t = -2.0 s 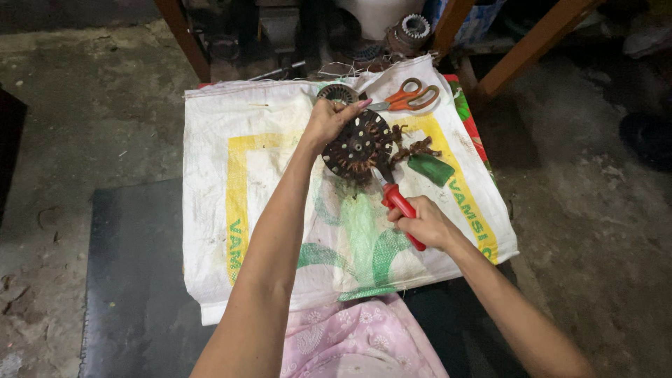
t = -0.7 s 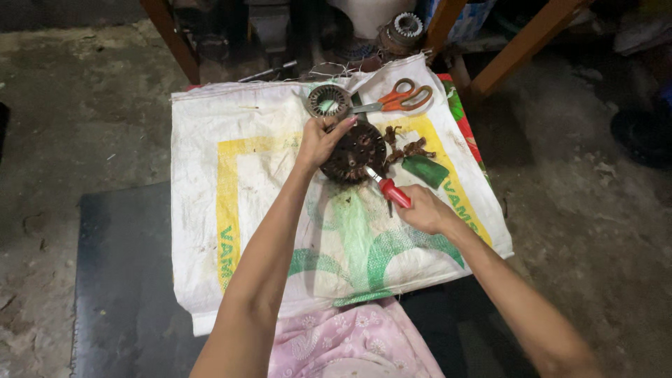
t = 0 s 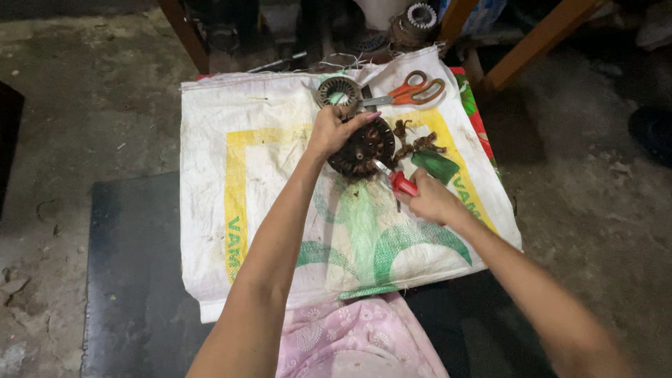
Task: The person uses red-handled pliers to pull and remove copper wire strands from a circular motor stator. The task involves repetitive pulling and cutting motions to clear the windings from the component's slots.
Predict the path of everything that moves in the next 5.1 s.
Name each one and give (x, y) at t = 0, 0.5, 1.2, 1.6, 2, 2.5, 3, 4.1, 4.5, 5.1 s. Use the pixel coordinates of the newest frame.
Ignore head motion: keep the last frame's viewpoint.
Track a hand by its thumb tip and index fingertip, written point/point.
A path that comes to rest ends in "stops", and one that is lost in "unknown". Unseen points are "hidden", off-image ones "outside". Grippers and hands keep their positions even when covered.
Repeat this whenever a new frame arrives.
left hand: (373, 118)/(359, 125) (370, 117)/(351, 113) (369, 117)/(355, 108) (372, 118)/(353, 106) (370, 116)/(353, 106) (370, 118)/(352, 111) (372, 120)/(349, 123) (367, 117)/(353, 108) (373, 121)/(353, 110) (371, 123)/(351, 113)
right hand: (398, 195)/(416, 186) (410, 202)/(414, 204) (411, 206)/(406, 194) (411, 210)/(413, 210) (416, 213)/(408, 210) (406, 208)/(402, 206) (403, 207)/(406, 208) (418, 203)/(413, 200) (416, 206)/(417, 182) (415, 214)/(416, 214)

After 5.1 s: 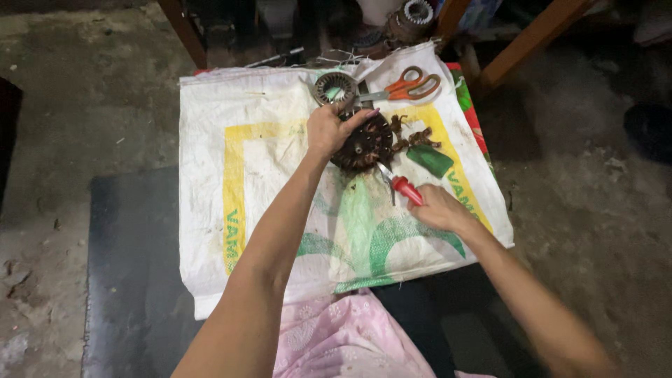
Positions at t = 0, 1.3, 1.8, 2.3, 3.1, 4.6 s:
red-handled pliers: (406, 190) (401, 186) (400, 189) (407, 190) (420, 167) (403, 188)
left hand: (370, 117)/(350, 107) (374, 115)/(350, 105) (375, 116)/(351, 118) (379, 117)/(355, 117) (382, 114)/(354, 119) (378, 115)/(349, 122)
right hand: (413, 208)/(415, 208) (405, 207)/(405, 203) (383, 198)/(409, 186) (392, 209)/(404, 205) (410, 179)/(426, 182) (407, 205)/(404, 202)

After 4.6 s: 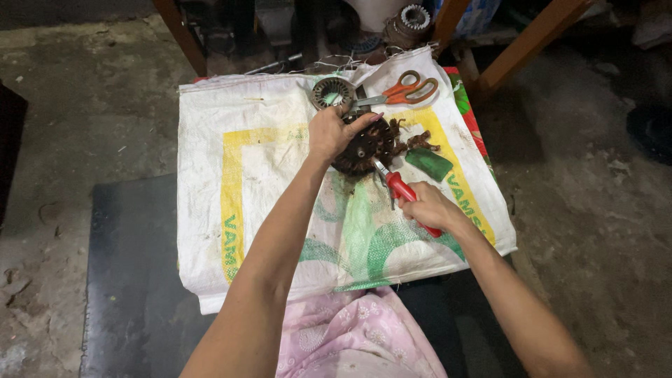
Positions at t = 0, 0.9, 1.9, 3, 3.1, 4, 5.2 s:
red-handled pliers: (402, 191) (402, 192) (403, 188) (395, 198) (398, 195) (428, 164) (416, 146)
right hand: (406, 209)/(403, 206) (383, 197)/(402, 198) (390, 211)/(407, 207) (394, 214)/(394, 210) (400, 208)/(408, 185) (425, 163)/(426, 161) (409, 148)/(402, 160)

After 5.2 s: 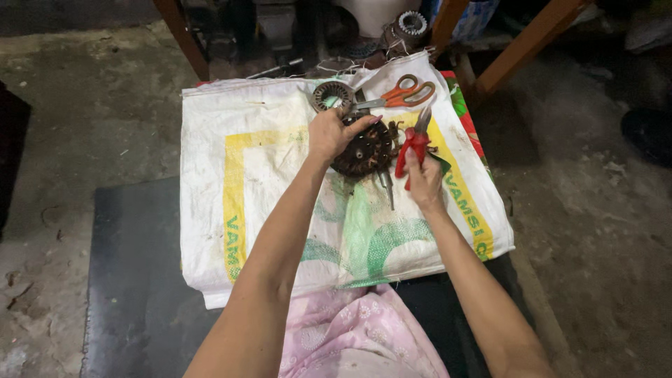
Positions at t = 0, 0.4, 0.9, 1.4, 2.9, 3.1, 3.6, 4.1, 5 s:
red-handled pliers: (415, 148) (403, 195) (397, 194) (396, 195) (393, 192) (391, 193) (393, 190) (401, 196) (394, 199)
dark round motor stator with copper windings: (360, 146) (358, 146) (358, 146) (358, 145) (347, 152) (342, 153) (342, 153) (352, 152) (355, 152)
left hand: (374, 122)/(349, 126) (373, 121)/(348, 120) (373, 122)/(346, 126) (373, 121)/(347, 124) (361, 119)/(342, 130) (357, 115)/(340, 132) (356, 114)/(342, 128) (373, 122)/(339, 136) (377, 122)/(344, 138)
right hand: (408, 149)/(401, 162) (411, 214)/(406, 208) (402, 215)/(395, 203) (399, 211)/(392, 202) (389, 209)/(393, 208) (386, 213)/(392, 206) (388, 211)/(387, 205) (408, 213)/(398, 196) (394, 221)/(389, 214)

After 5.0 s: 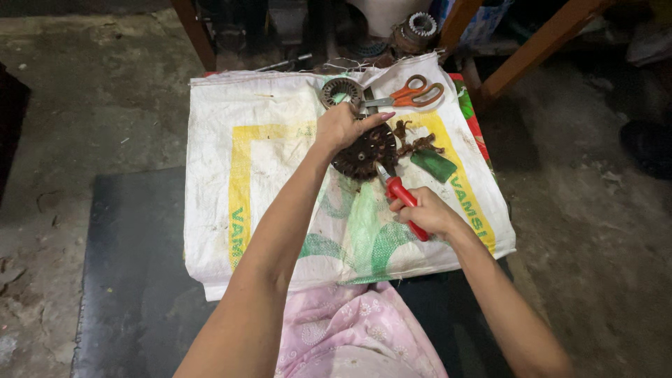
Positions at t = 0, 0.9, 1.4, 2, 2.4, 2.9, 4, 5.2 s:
left hand: (387, 118)/(353, 133) (398, 122)/(370, 123) (393, 105)/(359, 123) (379, 89)/(353, 115) (381, 94)/(354, 117) (378, 105)/(361, 123) (383, 107)/(359, 133) (393, 109)/(363, 131)
right hand: (399, 219)/(394, 211) (403, 207)/(402, 188) (403, 199)/(405, 200) (404, 216)/(385, 204) (414, 213)/(388, 201) (413, 215)/(418, 191) (410, 217)/(406, 214) (391, 217)/(411, 216)

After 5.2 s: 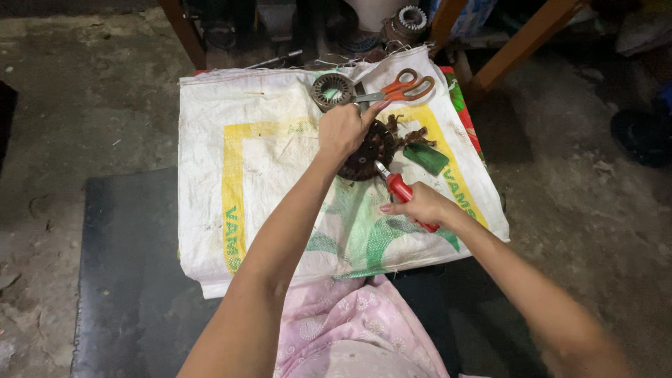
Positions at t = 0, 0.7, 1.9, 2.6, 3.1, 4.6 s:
dark round motor stator with copper windings: (362, 149) (359, 150) (358, 148) (353, 147) (357, 150) (348, 148)
left hand: (384, 105)/(355, 127) (379, 111)/(348, 128) (380, 116)/(346, 131) (379, 115)/(344, 130) (383, 119)/(348, 133) (358, 108)/(340, 129)
right hand: (385, 213)/(405, 211) (402, 213)/(410, 206) (399, 195)/(408, 161) (353, 255)/(344, 239) (402, 211)/(413, 192) (401, 193)/(401, 201)

